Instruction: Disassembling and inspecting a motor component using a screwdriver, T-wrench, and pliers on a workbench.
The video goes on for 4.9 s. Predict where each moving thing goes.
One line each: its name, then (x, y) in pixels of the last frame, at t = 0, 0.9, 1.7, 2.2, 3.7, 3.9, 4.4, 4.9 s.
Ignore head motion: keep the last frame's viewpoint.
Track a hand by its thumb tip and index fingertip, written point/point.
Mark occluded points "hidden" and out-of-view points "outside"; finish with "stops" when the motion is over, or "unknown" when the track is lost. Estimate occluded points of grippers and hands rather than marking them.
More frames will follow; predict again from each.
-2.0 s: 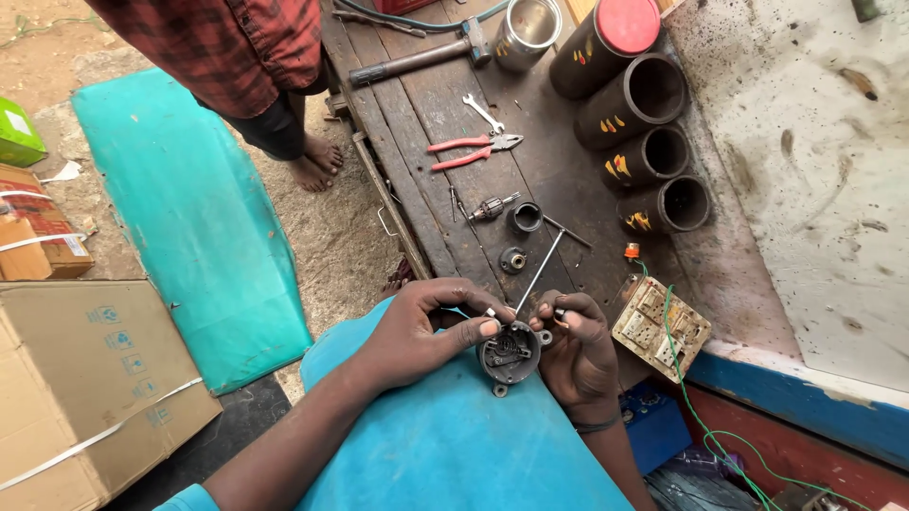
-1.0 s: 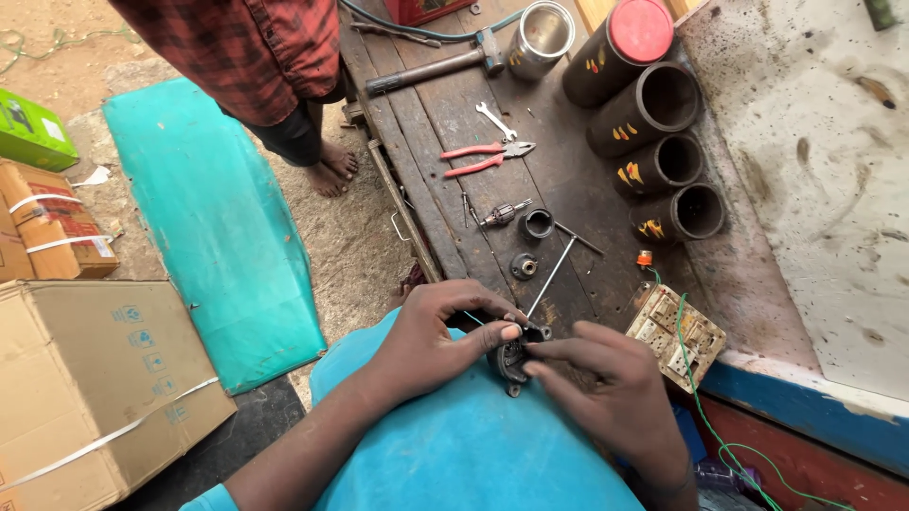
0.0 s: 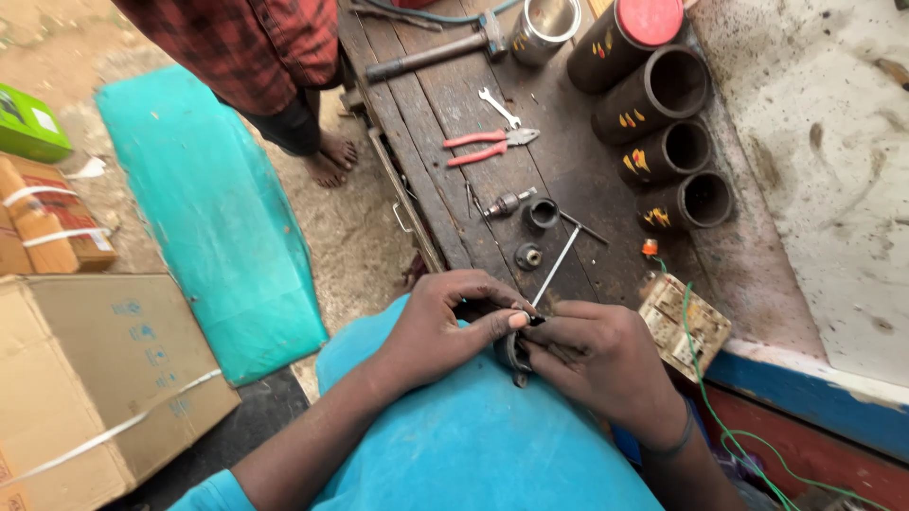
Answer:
left hand: (519, 325)/(519, 310) (512, 315)/(515, 305) (517, 326)/(518, 313) (522, 325)/(523, 314) (528, 345)/(517, 328) (530, 347)/(524, 328) (526, 342)/(526, 324) (531, 343)/(531, 325)
right hand: (527, 354)/(538, 339) (547, 333)/(552, 325) (524, 356)/(527, 333) (526, 358)/(520, 330) (578, 308)/(574, 303) (575, 303)/(557, 287) (619, 287)/(553, 251) (562, 308)/(557, 261)

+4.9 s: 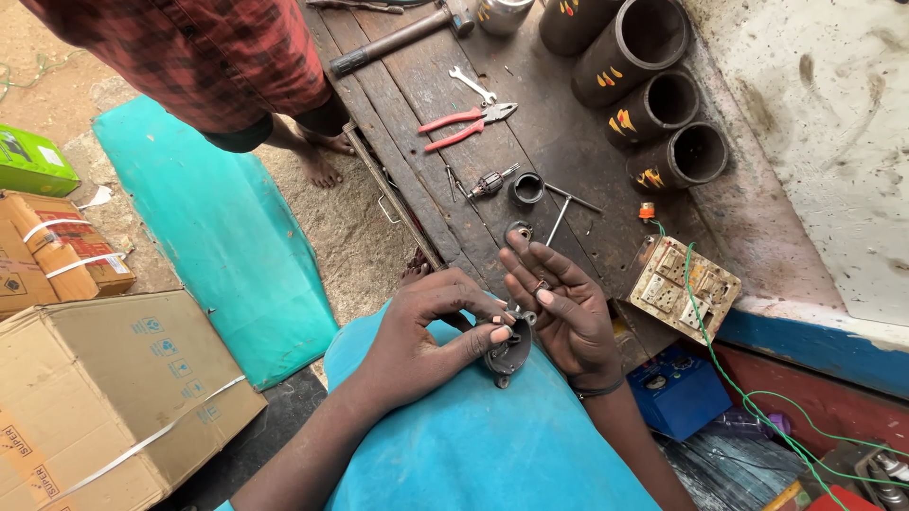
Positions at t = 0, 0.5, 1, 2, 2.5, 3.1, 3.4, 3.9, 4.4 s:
round metal motor end cap: (506, 346) (509, 348) (509, 350) (505, 342) (509, 339) (512, 332) (512, 331) (502, 321) (503, 336)
small brush springs: (541, 288) (534, 293) (533, 296) (535, 288) (537, 281) (533, 265) (590, 237) hidden hidden
left hand: (502, 338)/(502, 318) (504, 337)/(504, 319) (508, 340)/(507, 322) (501, 330)/(501, 312) (504, 326)/(505, 309) (507, 319)/(503, 304) (510, 317)/(505, 301) (494, 305)/(493, 295) (472, 298)/(488, 292)
right hand: (543, 293)/(534, 245) (535, 303)/(527, 255) (542, 297)/(519, 259) (550, 291)/(514, 251) (537, 282)/(519, 253) (542, 261)/(523, 254) (618, 217)/(584, 219) (623, 236)/(598, 233) (545, 333)/(524, 299)

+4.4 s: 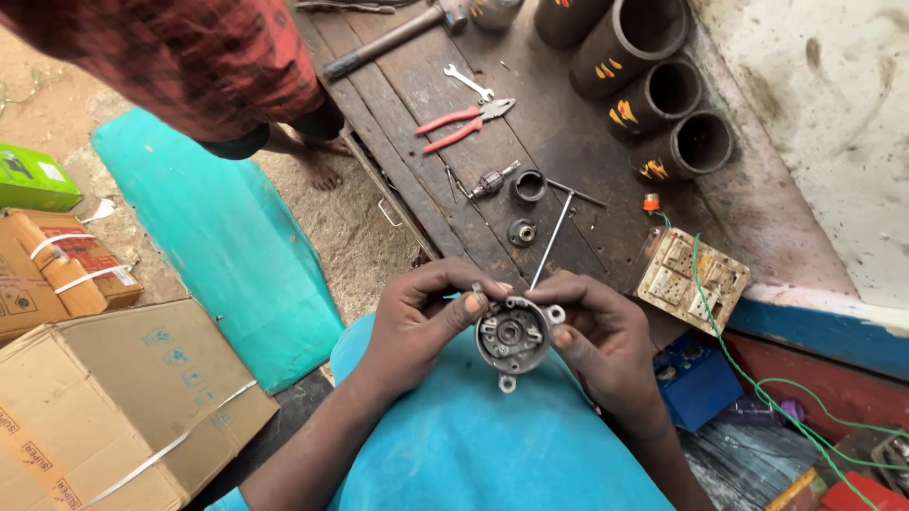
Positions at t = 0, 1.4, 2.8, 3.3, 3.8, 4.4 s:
round metal motor end cap: (511, 336) (488, 326) (378, 358) (407, 390) (422, 310) (543, 297)
small silver open-end wrench: (469, 82) (469, 82) (469, 82) (462, 74) (490, 147) (666, 322)
left hand: (479, 299)/(495, 291) (475, 315)/(488, 278) (360, 332)/(383, 328) (418, 390)/(399, 364) (440, 314)/(434, 288) (573, 304)/(563, 268)
right hand: (555, 333)/(532, 297) (508, 360)/(510, 296) (527, 149)/(533, 154) (469, 92)/(479, 73) (515, 168)/(514, 173) (595, 316)/(588, 287)

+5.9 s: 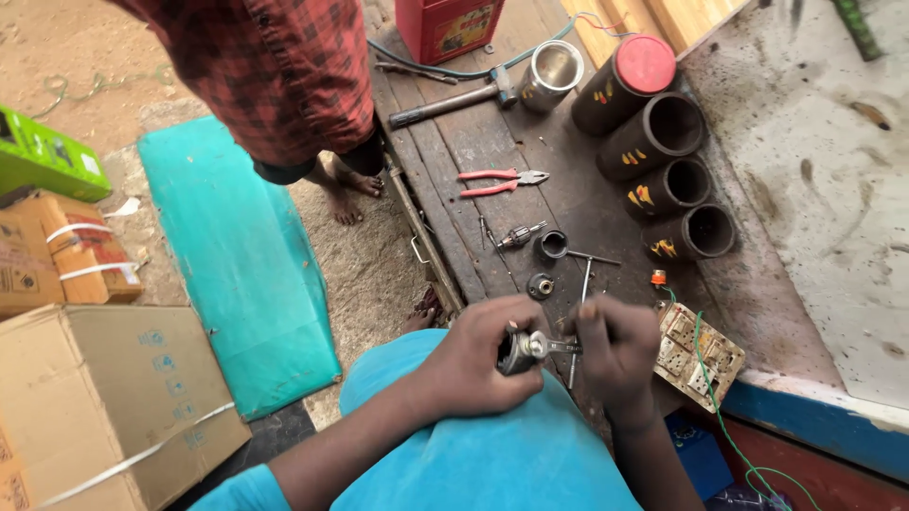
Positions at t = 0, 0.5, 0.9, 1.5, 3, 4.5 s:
round metal motor end cap: (517, 351) (545, 371) (521, 362) (540, 367) (524, 344) (537, 360)
small silver open-end wrench: (565, 346) (544, 334) (585, 336) (581, 344) (562, 311) (578, 383)
small metal nut and washer: (537, 345) (554, 366) (546, 357) (557, 361) (545, 332) (563, 336)
left hand: (536, 372)/(531, 344) (574, 404)/(562, 374) (554, 380)/(545, 343) (572, 383)/(554, 343) (556, 358)/(547, 312) (546, 359)/(541, 330)
right hand: (580, 305)/(572, 328) (498, 242)/(517, 260) (614, 251)/(600, 291) (595, 273)/(596, 309) (570, 287)/(558, 276) (577, 329)/(566, 333)

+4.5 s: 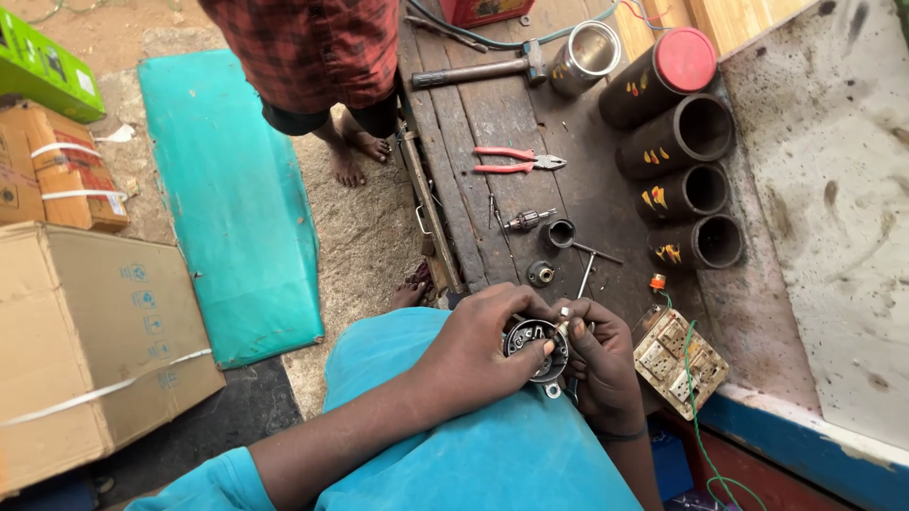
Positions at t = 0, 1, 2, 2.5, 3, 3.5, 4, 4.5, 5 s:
small silver open-end wrench: (574, 376) (567, 379) (565, 363) (569, 346) (580, 319) (601, 253) (605, 276) (592, 301) (592, 301)
small metal nut and washer: (562, 326) (630, 324) (625, 316) (612, 301) (605, 286) (611, 211) (600, 225) stops
left hand: (546, 349)/(543, 318) (553, 348)/(556, 322) (548, 339)/(547, 313) (541, 346)/(542, 321) (546, 355)/(552, 330) (540, 345)/(537, 321) (546, 335)/(545, 310) (575, 328)/(568, 324) (536, 301)/(527, 317)
right hand: (578, 321)/(565, 324) (583, 322)/(557, 311) (577, 310)/(551, 309) (580, 301)/(569, 300) (582, 296)/(576, 279) (597, 216)/(590, 211) (607, 252)/(605, 237) (624, 313)/(609, 298) (539, 328)/(529, 326)

